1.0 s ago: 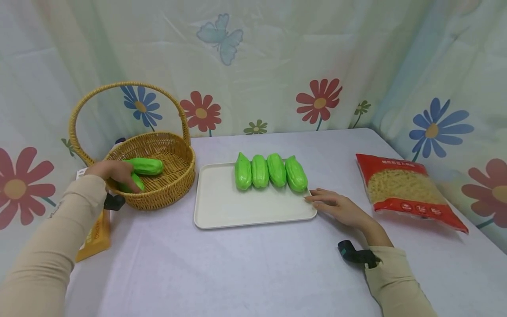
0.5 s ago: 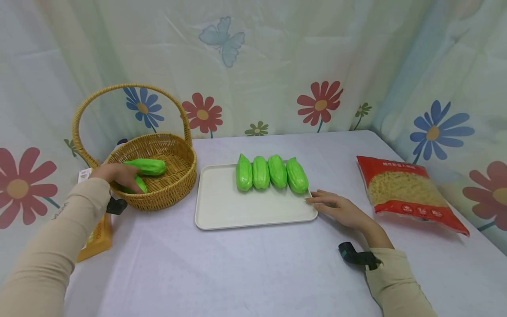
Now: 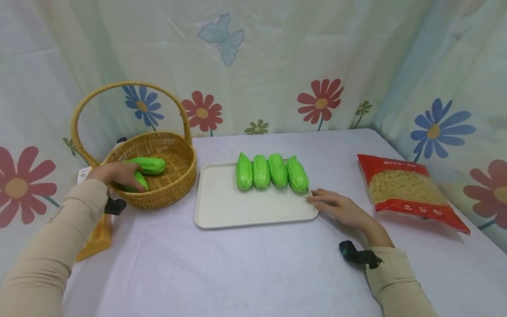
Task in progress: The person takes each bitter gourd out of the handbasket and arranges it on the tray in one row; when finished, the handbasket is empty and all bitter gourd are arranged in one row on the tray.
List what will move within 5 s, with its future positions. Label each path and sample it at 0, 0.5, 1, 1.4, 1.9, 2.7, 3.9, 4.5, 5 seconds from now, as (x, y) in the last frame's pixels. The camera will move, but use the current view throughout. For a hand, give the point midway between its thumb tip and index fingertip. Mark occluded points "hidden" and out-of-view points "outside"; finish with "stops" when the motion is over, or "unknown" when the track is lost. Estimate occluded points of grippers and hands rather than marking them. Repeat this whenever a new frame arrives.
green bitter gourd: (146, 173) (158, 163) (210, 161) (226, 178) stops

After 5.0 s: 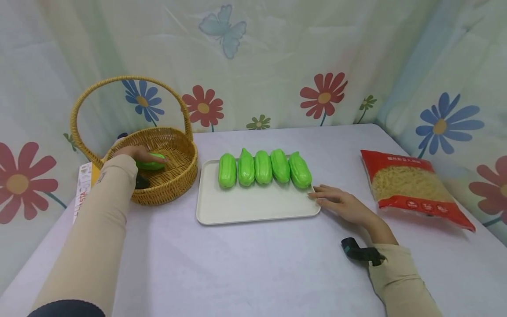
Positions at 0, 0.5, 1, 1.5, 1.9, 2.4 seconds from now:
green bitter gourd: (151, 161) (153, 158) (160, 148) (197, 151) (210, 167) hidden
left hand: (167, 157) (170, 160) (177, 146) (215, 155) (229, 171) unknown

